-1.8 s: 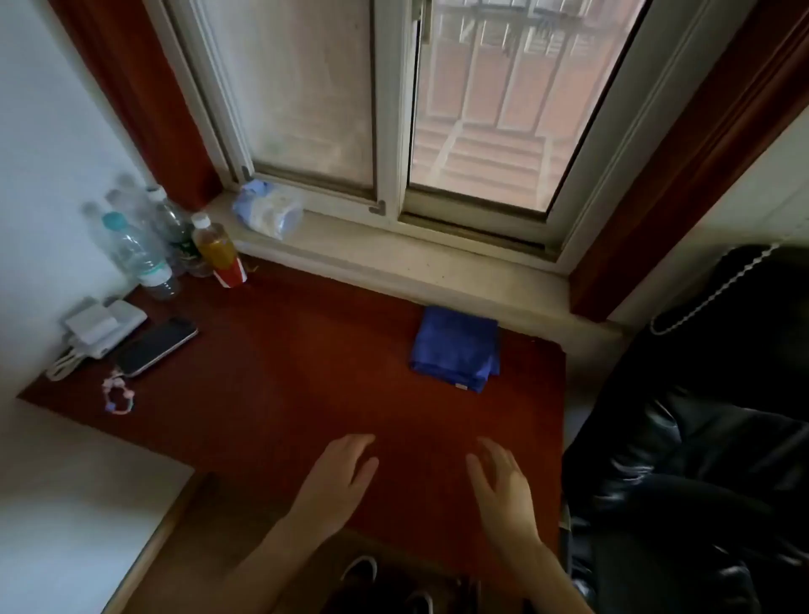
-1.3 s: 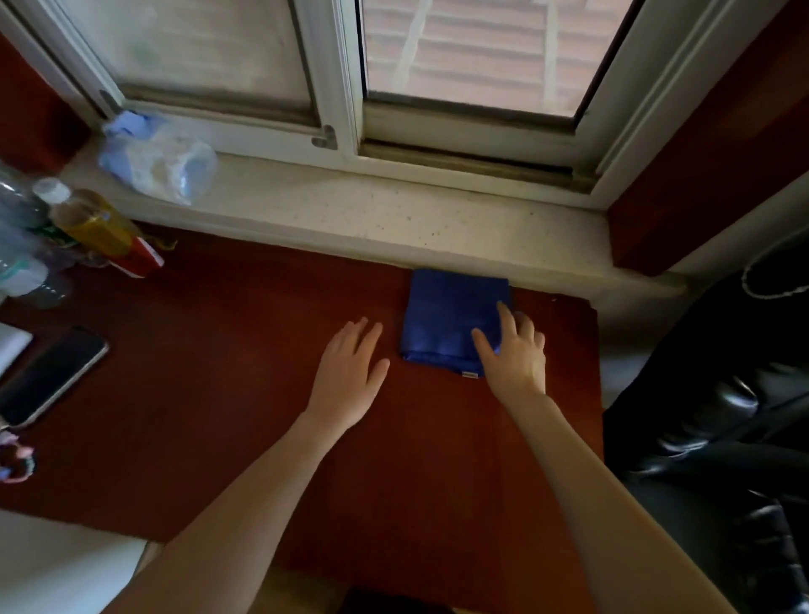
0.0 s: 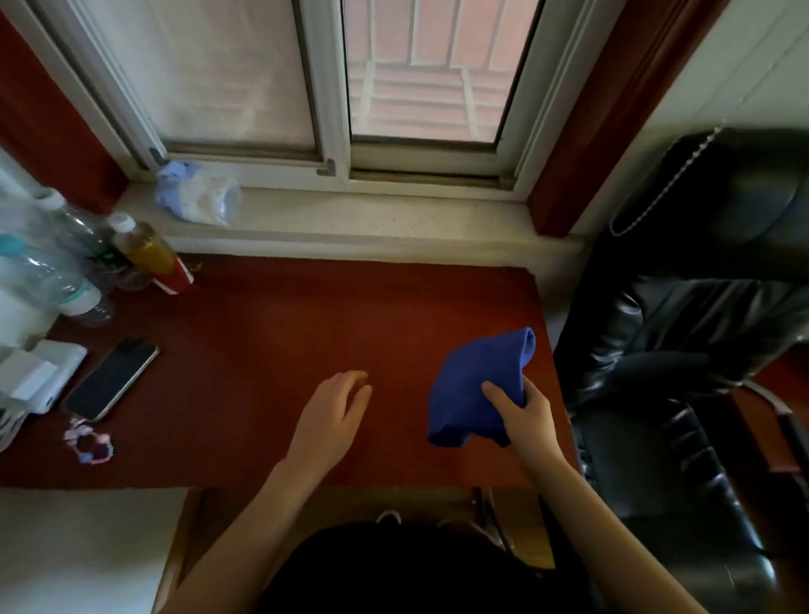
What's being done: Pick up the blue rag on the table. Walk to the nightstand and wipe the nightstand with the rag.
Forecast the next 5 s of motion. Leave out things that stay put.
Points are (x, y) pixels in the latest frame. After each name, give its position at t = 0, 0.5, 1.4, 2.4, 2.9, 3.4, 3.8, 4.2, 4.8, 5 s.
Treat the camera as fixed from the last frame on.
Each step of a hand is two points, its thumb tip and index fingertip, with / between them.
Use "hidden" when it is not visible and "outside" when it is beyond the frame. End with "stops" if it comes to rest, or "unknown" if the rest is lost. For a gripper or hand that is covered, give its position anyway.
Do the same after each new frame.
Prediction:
blue rag: (479, 387) (574, 574) outside outside outside outside outside outside outside outside
left hand: (369, 384)/(368, 369) (443, 489)/(445, 476) outside outside outside outside outside outside/(786, 401) (766, 414)/(746, 397) (766, 414)/(743, 398)
right hand: (485, 382)/(490, 373) (590, 569)/(593, 563) outside outside outside outside outside outside outside/(803, 405) (799, 393)/(792, 374)

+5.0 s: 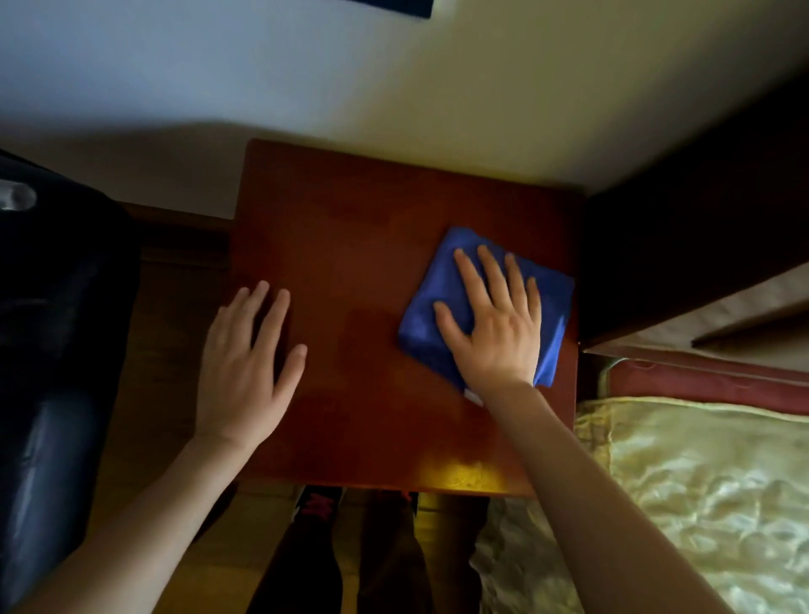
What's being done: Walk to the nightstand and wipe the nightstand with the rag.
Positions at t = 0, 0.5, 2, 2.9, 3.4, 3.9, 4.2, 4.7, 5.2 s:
blue rag: (487, 313) (497, 424) (439, 421) (425, 344) (424, 240) (419, 407) (417, 410) (413, 409) (326, 340)
left hand: (300, 343)/(279, 294) (302, 345)/(281, 294) (301, 345)/(282, 294) (299, 341)/(279, 293) (302, 342)/(282, 293) (300, 345)/(280, 296) (272, 339)/(263, 289) (206, 385)/(234, 398) (210, 385)/(220, 396)
right hand: (440, 304)/(464, 255) (450, 421)/(485, 370) (387, 428)/(409, 371) (379, 356)/(393, 300) (377, 239)/(397, 187) (371, 418)/(387, 362) (370, 414)/(388, 357) (369, 411)/(388, 356) (268, 356)/(276, 297)

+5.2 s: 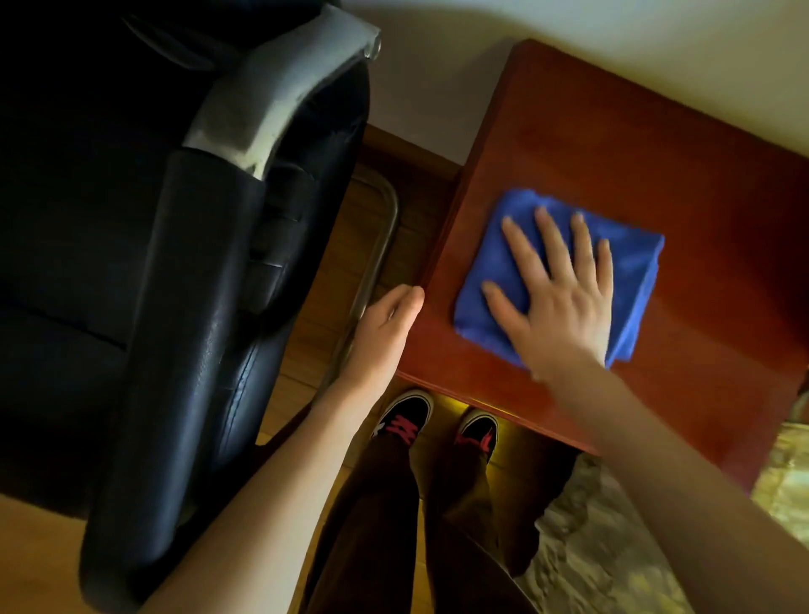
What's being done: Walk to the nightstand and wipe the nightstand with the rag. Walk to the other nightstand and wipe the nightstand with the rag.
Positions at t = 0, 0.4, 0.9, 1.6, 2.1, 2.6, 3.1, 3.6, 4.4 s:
blue rag: (560, 280) (520, 300) (537, 179) (545, 203) (522, 379) (513, 380) (522, 422) hidden hidden
left hand: (420, 293)/(433, 306) (417, 293)/(429, 286) (416, 291)/(416, 281) (415, 292)/(432, 290) (420, 288)/(417, 281) (420, 285)/(420, 284) (420, 305)/(422, 299) unknown
right hand: (490, 280)/(512, 221) (457, 302)/(487, 247) (470, 169)/(506, 117) (483, 192)/(516, 139) (461, 376)/(494, 327) (522, 370)/(570, 321) (537, 398)/(537, 409) unknown

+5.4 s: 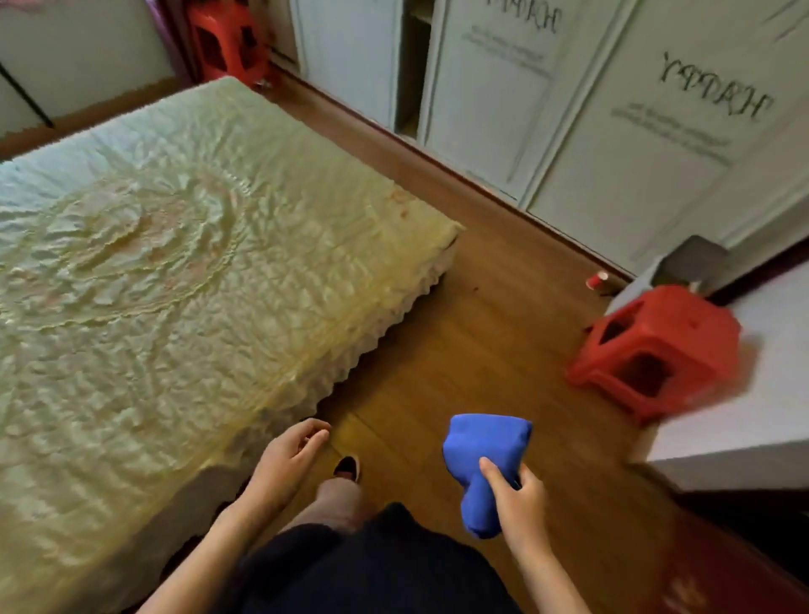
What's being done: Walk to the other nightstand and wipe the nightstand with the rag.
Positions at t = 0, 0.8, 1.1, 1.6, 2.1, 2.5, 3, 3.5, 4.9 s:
blue rag: (485, 462) (589, 216) (614, 186) (545, 91) (484, 40) (443, 18) outside outside outside
left hand: (325, 431)/(335, 428) (473, 186)/(480, 191) (512, 146)/(519, 149) (474, 116)/(479, 119) (428, 55)/(432, 58) (388, 26)/(393, 25) (315, 6)/(319, 6) outside outside
right hand: (482, 462)/(482, 471) (589, 218)/(591, 219) (613, 186)/(615, 188) (546, 94)/(551, 95) (486, 40)/(491, 43) (443, 20)/(448, 17) outside outside outside

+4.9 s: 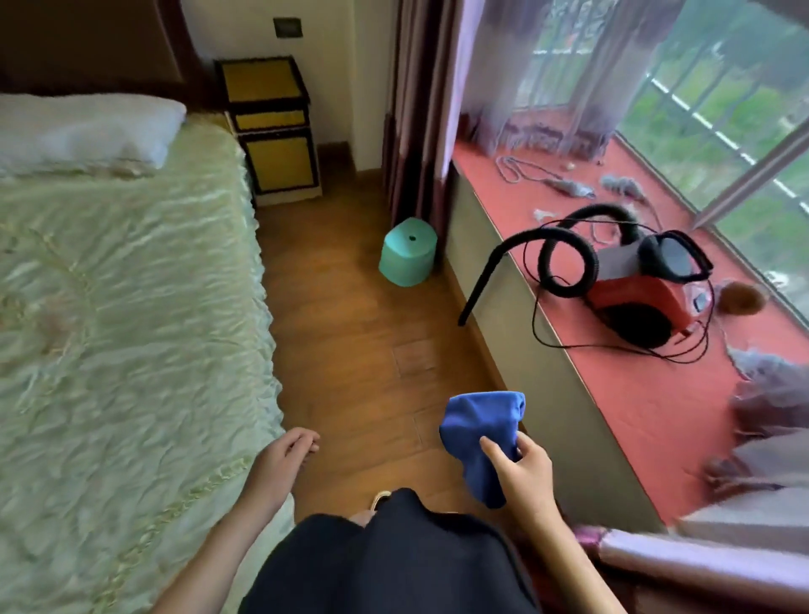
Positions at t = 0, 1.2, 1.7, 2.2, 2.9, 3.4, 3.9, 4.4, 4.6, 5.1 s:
blue rag: (482, 437) (378, 132) (344, 77) (291, 28) (254, 24) (264, 78) (265, 80) (235, 69) (274, 65) (277, 72)
left hand: (308, 438)/(325, 442) (283, 173)/(292, 172) (241, 68)/(250, 83) (204, 50)/(213, 50) (201, 28)/(199, 34) (218, 87)/(223, 97) (217, 89)/(224, 103) stops
right hand: (486, 443)/(496, 461) (379, 132)/(390, 136) (345, 77)/(353, 77) (291, 28)/(295, 32) (252, 22)/(257, 28) (269, 75)/(272, 77) (252, 83)/(254, 79) (223, 69)/(221, 63) (263, 67)/(264, 61) (266, 76)/(267, 69)

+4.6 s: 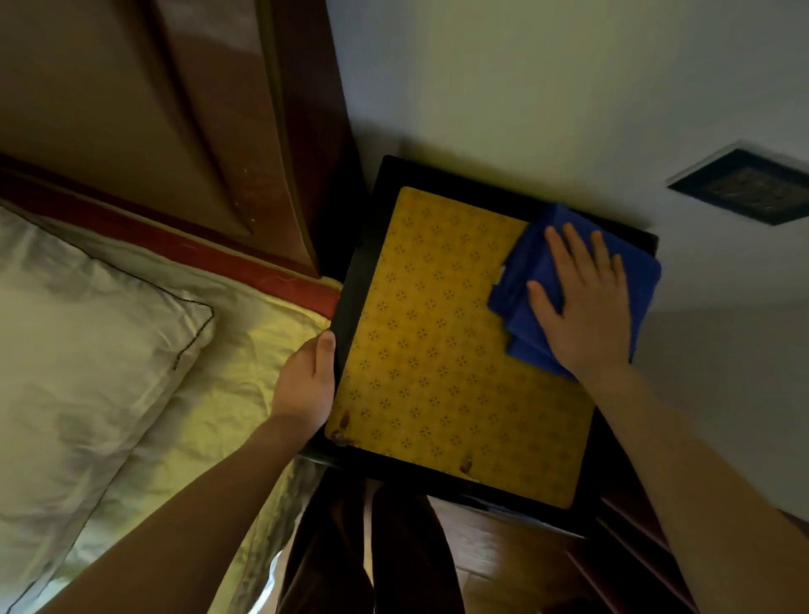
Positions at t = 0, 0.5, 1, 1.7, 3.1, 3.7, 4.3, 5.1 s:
blue rag: (574, 291) (563, 341) (484, 439) (415, 414) (583, 290) (448, 354) (425, 433) (543, 352)
left hand: (323, 329)/(329, 353) (323, 330)/(337, 346) (326, 330)/(343, 351) (328, 330)/(350, 340) (327, 330)/(350, 338) (326, 332)/(348, 341) (330, 329)/(348, 335) (327, 332)/(343, 335)
right hand: (533, 281)/(554, 234) (518, 328)/(541, 280) (435, 437)/(453, 383) (368, 414)/(383, 356) (546, 271)/(577, 229) (398, 341)/(427, 292) (379, 442)/(386, 383) (507, 323)/(555, 295)

